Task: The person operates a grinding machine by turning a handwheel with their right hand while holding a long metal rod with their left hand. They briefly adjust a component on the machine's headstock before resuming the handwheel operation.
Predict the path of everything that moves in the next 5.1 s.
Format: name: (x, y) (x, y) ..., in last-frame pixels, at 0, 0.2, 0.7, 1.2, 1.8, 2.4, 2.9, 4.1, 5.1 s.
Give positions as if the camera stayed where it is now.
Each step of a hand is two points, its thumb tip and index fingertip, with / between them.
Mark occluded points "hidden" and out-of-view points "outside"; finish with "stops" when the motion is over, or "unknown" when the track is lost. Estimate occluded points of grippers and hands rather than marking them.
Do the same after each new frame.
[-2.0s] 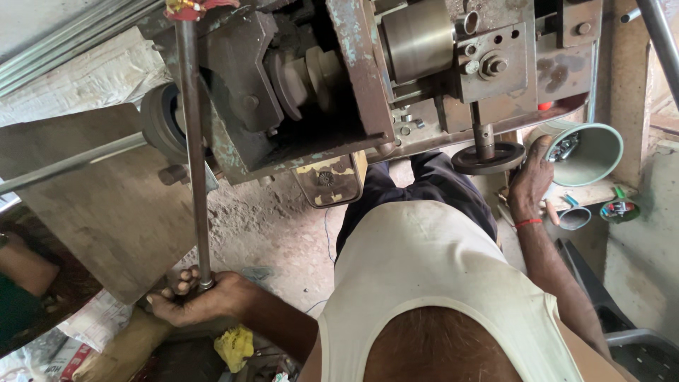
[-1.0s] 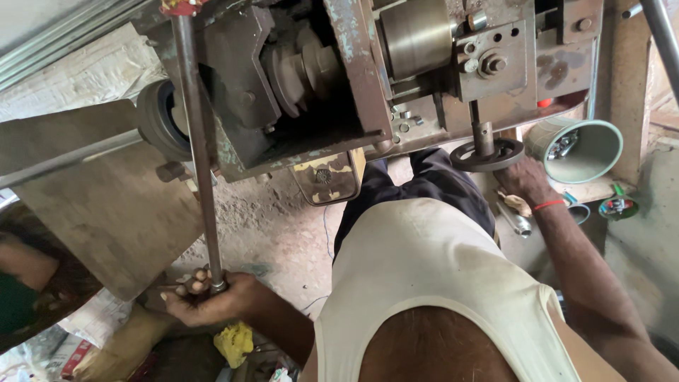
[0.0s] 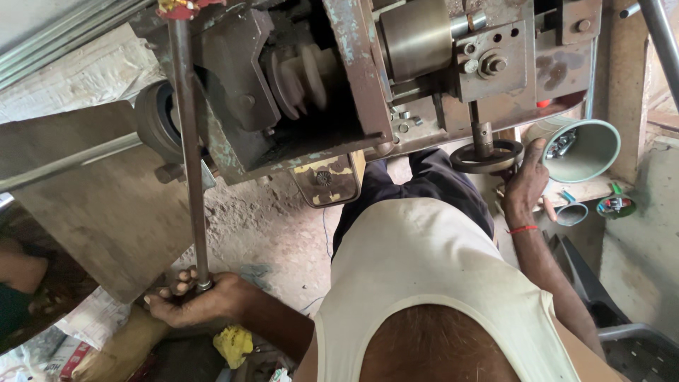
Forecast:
right hand: (544, 143)/(508, 157) (547, 138)/(517, 169) (481, 160)/(478, 178) (462, 182)/(457, 180) (498, 173)/(492, 170) (543, 140)/(504, 154) (527, 143)/(507, 169) (492, 173)/(485, 170) (548, 133)/(518, 159)

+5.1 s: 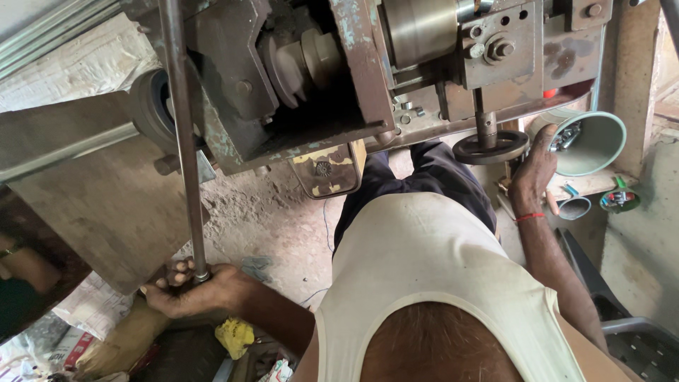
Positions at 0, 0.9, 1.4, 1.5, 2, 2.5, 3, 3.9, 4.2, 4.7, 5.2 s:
left hand: (144, 293)/(162, 281) (167, 293)/(164, 286) (141, 294)/(162, 284) (141, 294)/(163, 284) (144, 291)/(162, 283) (145, 294)/(165, 285) (147, 297)/(161, 283) (142, 289)/(160, 280) (142, 291)/(162, 281) (146, 294)/(161, 282) (148, 292)/(164, 281)
right hand: (555, 127)/(524, 154) (464, 172)/(459, 169) (489, 167)/(483, 160) (501, 156)/(494, 150) (548, 133)/(511, 146) (549, 127)/(522, 159) (475, 158)/(473, 161) (497, 175)/(483, 177) (473, 159)/(471, 174) (553, 128)/(522, 157) (465, 162)/(469, 165)

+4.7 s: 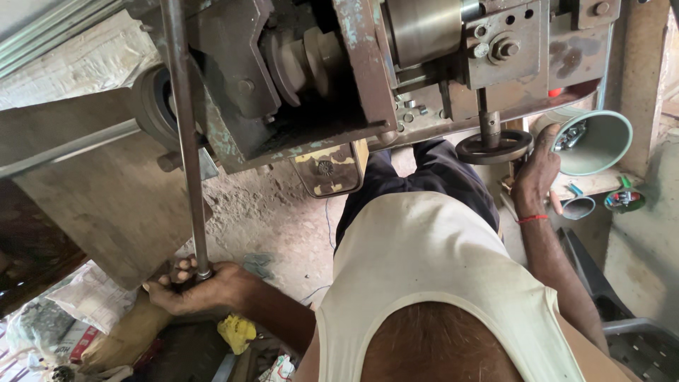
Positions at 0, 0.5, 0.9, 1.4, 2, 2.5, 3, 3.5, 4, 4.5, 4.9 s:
left hand: (149, 291)/(164, 279) (151, 289)/(167, 278) (151, 290)/(168, 280) (144, 291)/(162, 280) (144, 290)/(165, 282) (146, 291)/(167, 284) (145, 294)/(166, 287) (161, 294)/(177, 283) stops
right hand: (558, 127)/(525, 156) (468, 161)/(472, 164) (486, 176)/(479, 174) (467, 172)/(465, 162) (531, 137)/(504, 153) (552, 129)/(520, 159) (484, 159)/(479, 162) (494, 161)/(492, 150) (495, 154)/(489, 148) (553, 132)/(513, 148) (558, 130)/(523, 160)

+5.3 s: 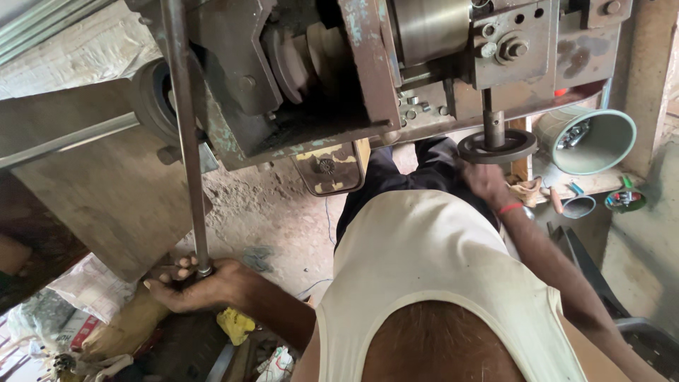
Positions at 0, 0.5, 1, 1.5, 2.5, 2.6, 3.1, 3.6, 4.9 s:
right hand: (462, 156)/(468, 159) (477, 158)/(471, 149) (512, 161)/(500, 151) (554, 133)/(517, 143) (491, 156)/(491, 154) (516, 157)/(510, 159) (475, 157)/(477, 151) (472, 162)/(473, 155) (518, 158)/(509, 163)

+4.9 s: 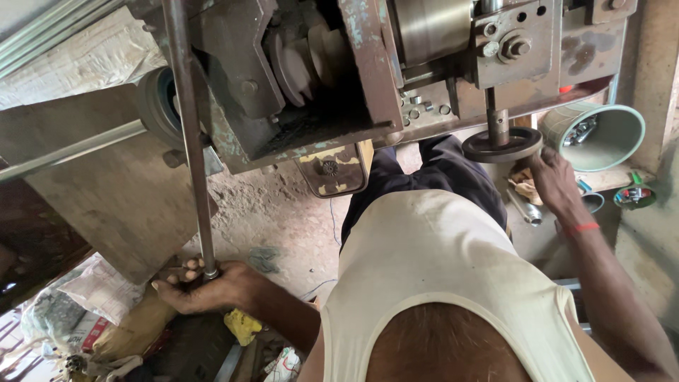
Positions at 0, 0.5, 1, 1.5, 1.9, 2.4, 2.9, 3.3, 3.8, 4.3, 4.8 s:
right hand: (524, 157)/(514, 162) (481, 156)/(477, 149) (479, 164)/(473, 155) (568, 126)/(525, 143) (548, 135)/(520, 164) (517, 164)/(507, 167) (477, 159)/(473, 150) (482, 152)/(481, 149) (566, 126)/(527, 152) (488, 153)/(486, 168) (478, 168)/(475, 174)

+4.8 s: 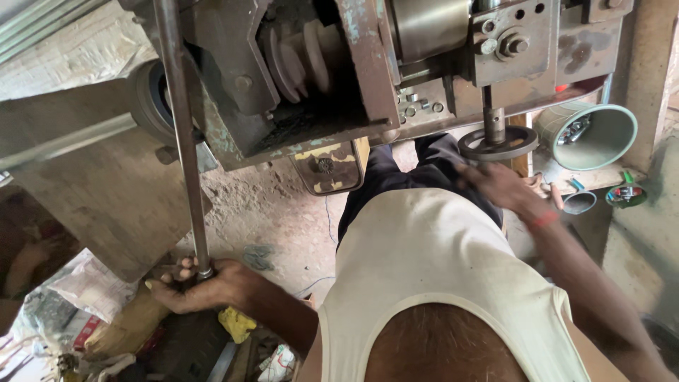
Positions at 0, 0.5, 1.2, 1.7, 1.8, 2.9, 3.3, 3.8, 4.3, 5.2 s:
right hand: (477, 165)/(474, 171) (480, 170)/(474, 165) (566, 127)/(521, 138) (567, 121)/(529, 143) (562, 124)/(528, 150) (480, 170)/(475, 166) (486, 158)/(482, 162) (568, 121)/(527, 147) (497, 148)/(489, 160) (472, 156)/(473, 149)

